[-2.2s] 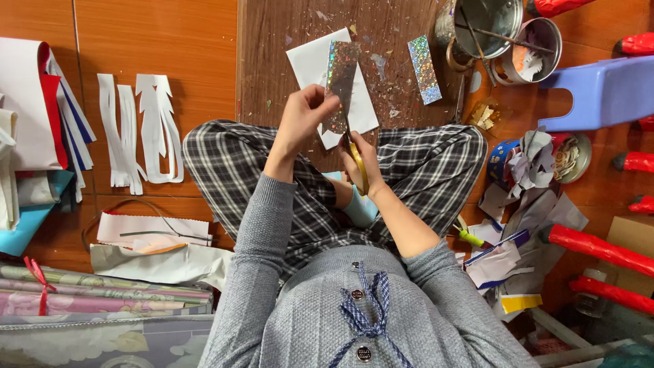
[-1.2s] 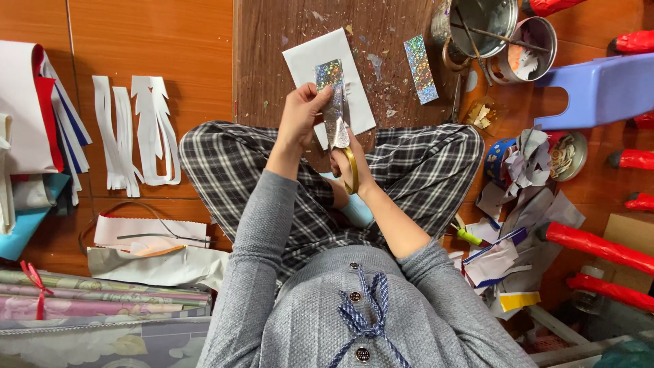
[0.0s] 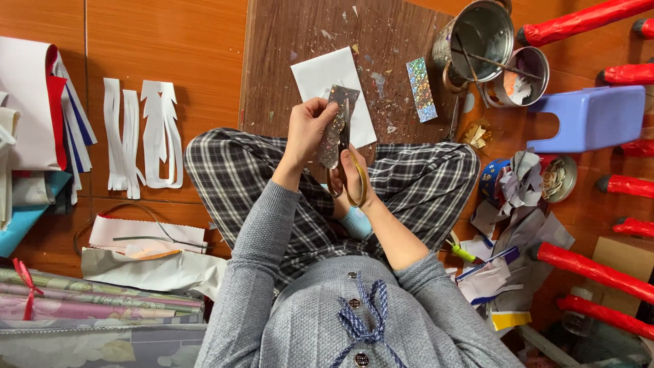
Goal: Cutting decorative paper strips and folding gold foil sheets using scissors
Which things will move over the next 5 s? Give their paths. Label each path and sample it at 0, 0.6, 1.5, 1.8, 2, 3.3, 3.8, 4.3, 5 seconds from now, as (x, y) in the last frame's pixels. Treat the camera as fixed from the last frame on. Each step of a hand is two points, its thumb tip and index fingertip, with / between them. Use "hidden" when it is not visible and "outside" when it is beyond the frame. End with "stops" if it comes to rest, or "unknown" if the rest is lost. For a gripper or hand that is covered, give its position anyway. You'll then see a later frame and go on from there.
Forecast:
gold-handled scissors: (345, 149) (352, 144) (349, 137) (351, 129) (356, 126) (362, 131) (348, 147) stops
holographic silver foil strip: (336, 125) (337, 135) (344, 128) (333, 121) (320, 119) (337, 124) (324, 123) stops
left hand: (339, 106)/(337, 113) (346, 113)/(347, 118) (346, 102)/(342, 107) (341, 92)/(339, 93) (342, 99)/(341, 95) (344, 114)/(339, 113) (337, 114)/(335, 113) (341, 114)/(340, 113) (344, 121)/(342, 120)
right hand: (343, 148)/(324, 145) (345, 138)/(352, 129) (338, 140)/(337, 118) (340, 134)/(340, 127) (344, 138)/(347, 128) (334, 141)/(344, 126) (340, 149)/(334, 144) (337, 142)/(335, 150) (343, 149)/(335, 146)

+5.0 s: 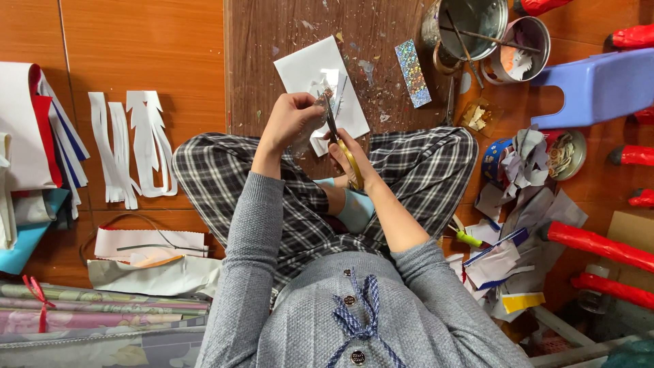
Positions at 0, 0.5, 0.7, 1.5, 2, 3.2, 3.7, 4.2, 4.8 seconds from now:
holographic silver foil strip: (312, 121) (318, 115) (321, 110) (320, 100) (324, 104) (329, 103) (327, 105) (331, 98) (332, 100)
left hand: (328, 114)/(326, 113) (330, 111)/(327, 111) (330, 104)/(326, 106) (329, 96)/(326, 98) (331, 105)/(329, 106) (335, 106)/(333, 107) (331, 108)/(328, 108) (332, 106)/(329, 106) (338, 106)/(334, 107)
right hand: (329, 144)/(322, 141) (332, 134)/(329, 143) (332, 130)/(328, 132) (336, 130)/(328, 131) (333, 133)/(329, 133) (330, 132)/(331, 138) (333, 135)/(329, 133) (334, 131)/(331, 129) (330, 131)/(331, 137)

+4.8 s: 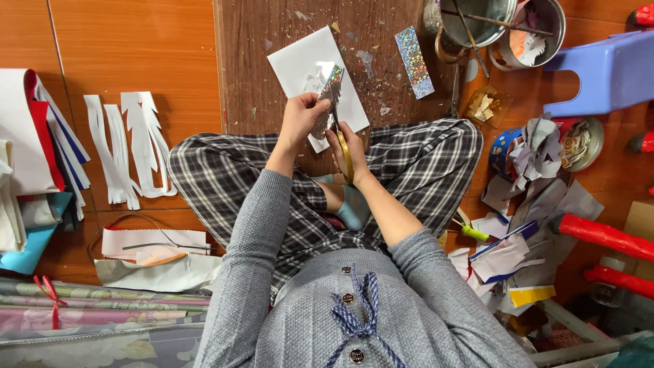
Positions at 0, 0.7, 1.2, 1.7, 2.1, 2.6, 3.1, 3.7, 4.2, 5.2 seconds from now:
holographic silver foil strip: (327, 98) (325, 97) (333, 90) (321, 69) (325, 69) (328, 70) (332, 72) (321, 62) (327, 66) (331, 67)
left hand: (333, 105)/(329, 105) (327, 107)/(325, 107) (327, 111)/(319, 111) (320, 91)/(317, 93) (322, 93)/(319, 93) (323, 95)/(318, 96) (326, 98)/(320, 99) (320, 93)/(317, 93) (325, 97)/(323, 97) (325, 97)/(322, 97)

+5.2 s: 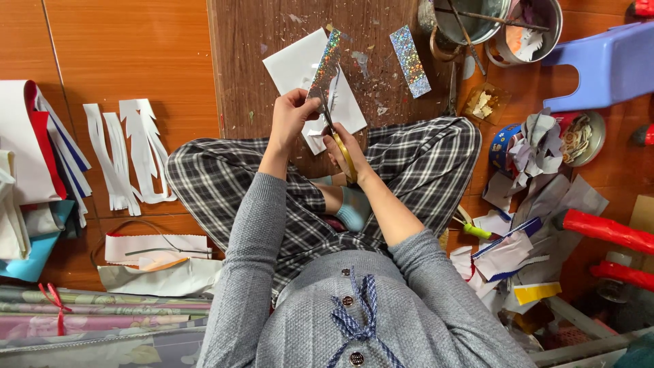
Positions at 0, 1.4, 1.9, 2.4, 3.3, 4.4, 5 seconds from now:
gold-handled scissors: (333, 133) (333, 128) (335, 131) (338, 128) (333, 130) (349, 88) (326, 126)
holographic silver foil strip: (324, 70) (321, 67) (325, 66) (325, 68) (320, 66) (320, 68) (293, 74)
left hand: (319, 99)/(316, 100) (323, 99)/(321, 102) (322, 101)/(319, 101) (321, 99)/(318, 99) (319, 97)/(316, 99) (325, 103)/(320, 102) (288, 72)/(283, 76)
right hand: (325, 135)/(323, 135) (320, 129)/(324, 131) (324, 132)/(321, 131) (326, 132)/(326, 128) (321, 134)/(319, 130) (328, 98)/(339, 83) (311, 132)/(313, 121)

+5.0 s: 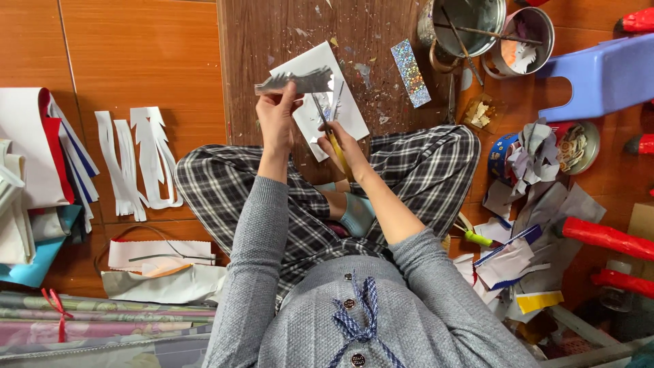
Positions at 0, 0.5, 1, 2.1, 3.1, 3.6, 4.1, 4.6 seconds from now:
gold-handled scissors: (329, 133) (329, 132) (332, 132) (335, 130) (334, 129) (340, 133) (343, 131) (381, 149)
holographic silver foil strip: (298, 83) (313, 94) (312, 97) (330, 94) (339, 96) (337, 108) (340, 104) (321, 84)
left hand: (294, 81)/(289, 85) (312, 94)/(307, 97) (314, 96)/(309, 104) (310, 91)/(305, 96) (321, 99)/(316, 105) (320, 103)/(314, 107) (323, 99)/(320, 103) (304, 87)/(303, 86)
right hand: (315, 139)/(317, 128) (314, 132)/(320, 133) (322, 137)/(319, 133) (319, 139)/(326, 129) (325, 140)/(326, 130) (331, 139)/(330, 134) (342, 141)/(338, 135) (358, 143)/(364, 141)

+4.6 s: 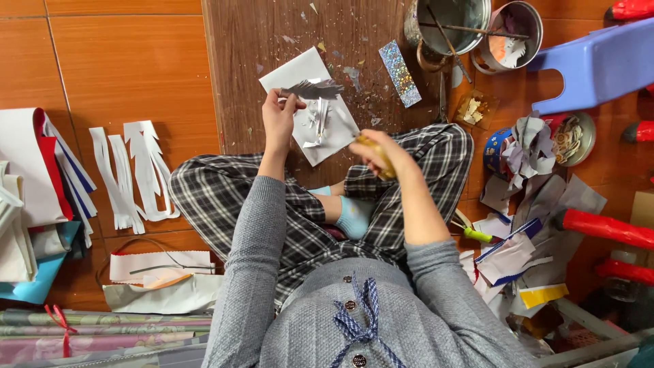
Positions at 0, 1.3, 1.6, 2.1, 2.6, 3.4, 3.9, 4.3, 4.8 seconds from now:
gold-handled scissors: (374, 152) (387, 97) stops
holographic silver foil strip: (311, 91) (317, 110) (310, 113) (302, 115) (316, 117) (323, 123) stops
left hand: (293, 95)/(292, 94) (323, 111)/(319, 108) (302, 102)/(299, 100) (295, 96)/(292, 84) (315, 112)/(309, 88) (314, 110)/(321, 101) (315, 111)/(322, 98) (327, 121)/(325, 102) (314, 105)/(312, 111)
right hand: (351, 148)/(356, 146) (326, 119)/(328, 113) (323, 115)/(326, 109) (316, 131)/(312, 114) (322, 136)/(324, 120) (320, 138)/(324, 128) (318, 141)/(324, 126) (323, 141)/(327, 128) (332, 132)/(334, 123)

